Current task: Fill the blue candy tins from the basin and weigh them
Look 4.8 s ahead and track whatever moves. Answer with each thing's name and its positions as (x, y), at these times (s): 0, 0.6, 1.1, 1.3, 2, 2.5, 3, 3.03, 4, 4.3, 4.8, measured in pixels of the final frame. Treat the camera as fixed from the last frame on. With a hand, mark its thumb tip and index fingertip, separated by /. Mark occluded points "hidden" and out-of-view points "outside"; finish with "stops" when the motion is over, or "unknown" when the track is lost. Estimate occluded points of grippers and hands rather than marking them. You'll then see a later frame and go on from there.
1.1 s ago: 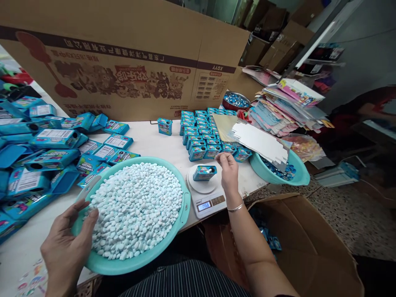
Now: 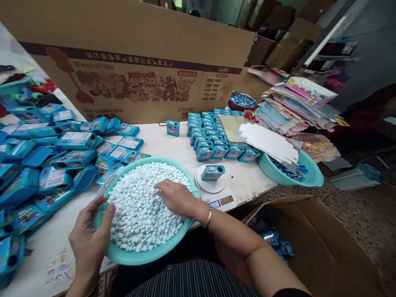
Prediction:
handful of white candies: hidden (223, 163) (232, 159) (232, 159) (249, 170) (233, 158) (249, 164) (249, 164) (232, 161) (246, 164) (244, 165)
right hand: (159, 194)/(154, 194) (226, 148)/(222, 156) (239, 145)/(233, 155) (241, 146)/(235, 154) (254, 154)/(253, 163) (241, 144)/(235, 155) (257, 151)/(253, 157) (258, 152)/(254, 158) (242, 147)/(237, 155) (254, 154)/(251, 159) (251, 150)/(248, 159)

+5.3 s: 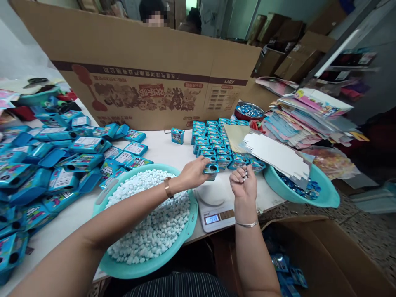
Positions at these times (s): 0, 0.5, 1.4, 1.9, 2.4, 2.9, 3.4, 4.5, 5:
blue candy tin: (210, 171) (145, 183) (137, 192) (170, 138) (178, 140) stops
blue candy tin: hidden hidden hidden hidden hidden hidden hidden (47, 278) (66, 271)
blue candy tin: hidden hidden hidden hidden hidden hidden hidden (50, 219) (36, 245)
handful of white candies: (243, 176) (203, 177) (204, 180) (208, 180) (214, 177) hidden hidden hidden hidden
left hand: (208, 176)/(210, 167) (136, 189)/(149, 180) (123, 202)/(149, 172) (168, 142)/(170, 133) (176, 134)/(177, 121) (85, 177)/(89, 161) (119, 183)/(115, 178) (22, 284)/(43, 269) (48, 269)/(61, 264)
right hand: (248, 161)/(245, 170) (203, 162)/(204, 171) (201, 165)/(203, 174) (207, 167)/(207, 174) (212, 165)/(213, 172) (157, 181)/(161, 181) (118, 175)/(121, 172) (54, 216)/(59, 209) (33, 240)/(31, 228)

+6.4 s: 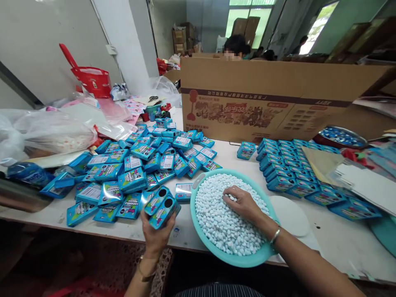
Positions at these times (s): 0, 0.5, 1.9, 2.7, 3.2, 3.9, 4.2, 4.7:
blue candy tin: (164, 213) (226, 200) (220, 202) (218, 208) (222, 201) (223, 199) (225, 199) (213, 205)
blue candy tin: (157, 200) (223, 187) (219, 189) (216, 193) (221, 188) (222, 185) (224, 185) (215, 189)
left hand: (174, 211)/(155, 201) (220, 206)/(221, 185) (219, 210)/(217, 184) (215, 214)/(213, 187) (219, 208)/(223, 184) (225, 205)/(221, 179) (227, 208)/(221, 180) (220, 217)/(209, 181)
right hand: (224, 196)/(221, 197) (244, 173)/(243, 175) (255, 171)/(247, 176) (231, 188)/(229, 190) (242, 173)/(242, 171) (243, 167)/(242, 169) (257, 167)/(254, 168) (223, 219)/(221, 205)

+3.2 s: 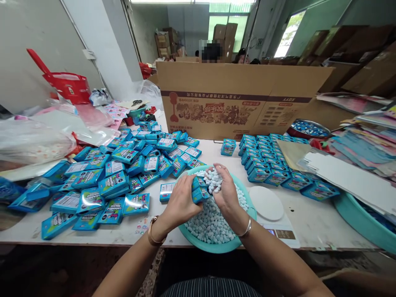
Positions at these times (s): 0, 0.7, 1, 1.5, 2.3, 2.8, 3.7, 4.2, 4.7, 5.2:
blue candy tin: (200, 195) (201, 192) (202, 192) (190, 199) (203, 198) (205, 193) (195, 200) (194, 200) (201, 196) (203, 193)
blue candy tin: (199, 183) (201, 180) (202, 180) (192, 189) (203, 187) (203, 182) (196, 192) (195, 195) (201, 186) (204, 181)
left hand: (197, 202)/(200, 179) (202, 198)/(198, 175) (204, 200)/(198, 175) (195, 209)/(187, 177) (202, 203)/(203, 181) (207, 201)/(203, 176) (202, 208)/(193, 179) (201, 209)/(193, 180) (201, 202)/(196, 178) (206, 199)/(199, 175)
right hand: (215, 166)/(216, 165) (211, 160)/(212, 162) (224, 159)/(223, 161) (204, 213)/(203, 200) (222, 164)/(223, 166) (217, 160)/(219, 160) (230, 178)/(224, 179) (208, 209)/(206, 207) (221, 161)/(222, 167) (220, 157)/(222, 162)

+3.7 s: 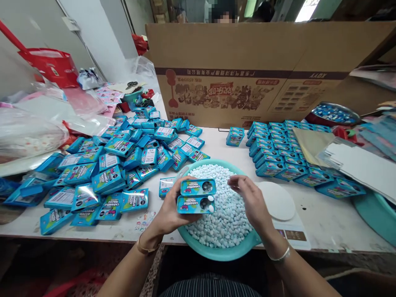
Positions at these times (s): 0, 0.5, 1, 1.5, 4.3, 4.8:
blue candy tin: (196, 205) (195, 205) (204, 199) (205, 196) hidden hidden
blue candy tin: (198, 187) (197, 190) (204, 180) (207, 175) (283, 194) (283, 194)
left hand: (204, 215)/(194, 179) (203, 216)/(194, 180) (203, 206)/(198, 178) (209, 203)/(201, 174) unknown
right hand: (238, 179)/(230, 179) (211, 208)/(209, 205) (229, 159)/(229, 165) (229, 156)/(231, 162) (213, 206)/(209, 204) (236, 178)/(235, 184)

